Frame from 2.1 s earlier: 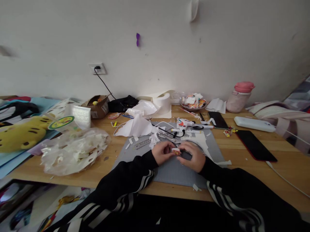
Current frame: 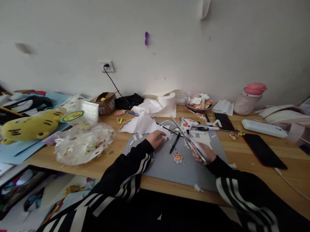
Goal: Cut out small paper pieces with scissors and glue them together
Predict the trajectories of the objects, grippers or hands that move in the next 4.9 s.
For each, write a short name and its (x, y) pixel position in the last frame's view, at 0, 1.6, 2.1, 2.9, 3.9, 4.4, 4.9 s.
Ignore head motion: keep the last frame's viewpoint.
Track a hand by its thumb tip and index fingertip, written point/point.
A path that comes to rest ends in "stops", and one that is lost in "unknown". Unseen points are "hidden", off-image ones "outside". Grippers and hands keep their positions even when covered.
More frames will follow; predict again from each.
large silver scissors: hidden (188, 145) (186, 146) (185, 146) (186, 147) (188, 151) (189, 157)
small white paper piece: (165, 137) (158, 131) (155, 128) (157, 127) (157, 129) (158, 136) (159, 144)
left hand: (164, 139)/(166, 137) (160, 135)/(160, 132) (156, 127)/(155, 129) (155, 129)/(157, 126) (157, 129)/(158, 127) (159, 136)/(162, 135) (160, 148)/(166, 145)

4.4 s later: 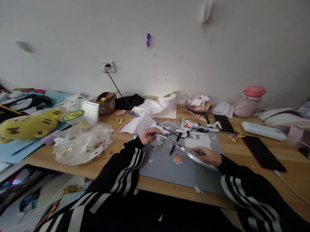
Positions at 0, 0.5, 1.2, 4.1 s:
large silver scissors: (189, 153) (191, 158) (193, 155) (205, 150)
small white paper piece: (158, 137) (159, 145) (160, 139) (162, 141)
left hand: (159, 137)/(162, 136) (160, 149)/(166, 146) (161, 142)/(164, 135) (164, 147)/(169, 142)
right hand: (195, 159)/(185, 157) (198, 164)/(188, 162) (198, 160)/(189, 159) (209, 157)/(202, 154)

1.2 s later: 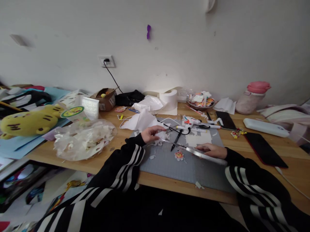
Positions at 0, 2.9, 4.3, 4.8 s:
large silver scissors: (195, 151) (207, 147) (197, 136) (195, 136)
left hand: (163, 139)/(165, 131) (165, 143)/(170, 139) (161, 136)/(169, 134) (155, 138)/(169, 134)
right hand: (200, 156)/(190, 156) (210, 153)/(204, 150) (198, 141)/(196, 139) (195, 139)/(192, 138)

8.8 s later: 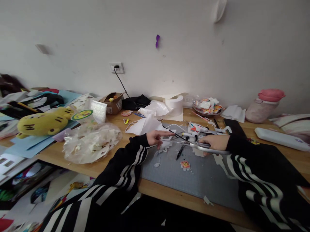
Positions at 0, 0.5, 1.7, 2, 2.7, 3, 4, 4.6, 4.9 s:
large silver scissors: (199, 146) (197, 154) (195, 152) (195, 148) (196, 151) (197, 149) (194, 151) (195, 152) (195, 154)
left hand: (164, 144)/(175, 135) (169, 138)/(174, 130) (163, 136)/(168, 132) (160, 128)/(160, 134) (169, 134)/(167, 140) (169, 133)/(167, 140) (171, 135)/(167, 140) (173, 138)/(168, 144) (173, 138)/(168, 143)
right hand: (202, 157)/(203, 151) (196, 167)/(201, 162) (203, 159)/(194, 160) (202, 154)/(196, 157) (204, 157)/(193, 158) (200, 152)/(195, 159) (197, 159)/(193, 160) (196, 160)/(191, 160) (195, 160)/(190, 160)

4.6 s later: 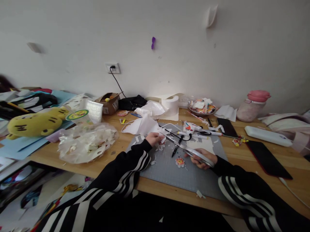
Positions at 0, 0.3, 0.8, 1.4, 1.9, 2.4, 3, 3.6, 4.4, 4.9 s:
small white paper piece: (163, 139) (163, 139) (162, 137) (159, 130) (158, 130) (159, 130) (160, 130) (159, 130) (160, 133) (161, 134)
left hand: (168, 136)/(163, 142) (168, 137)/(163, 142) (167, 136)/(163, 142) (164, 130)/(160, 132) (161, 128)/(156, 129) unknown
right hand: (189, 156)/(185, 157) (188, 157)/(184, 157) (190, 156)/(184, 155) (189, 153)/(185, 156) (187, 149)/(185, 154) (192, 149)/(184, 155) (193, 150)/(185, 156) (191, 154)/(183, 155) (191, 158)/(183, 158) (191, 159)/(181, 156)

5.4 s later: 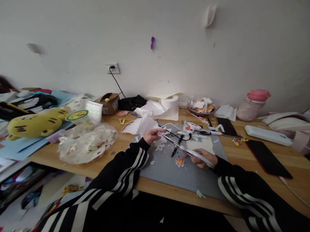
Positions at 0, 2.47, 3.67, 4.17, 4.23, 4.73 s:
left hand: (162, 138)/(165, 133) (160, 135)/(161, 127) (164, 140)/(165, 130) stops
right hand: (193, 158)/(186, 160) (194, 161)/(184, 158) (193, 161)/(181, 157) (194, 165)/(180, 156) (193, 164)/(180, 156) (196, 163)/(180, 156)

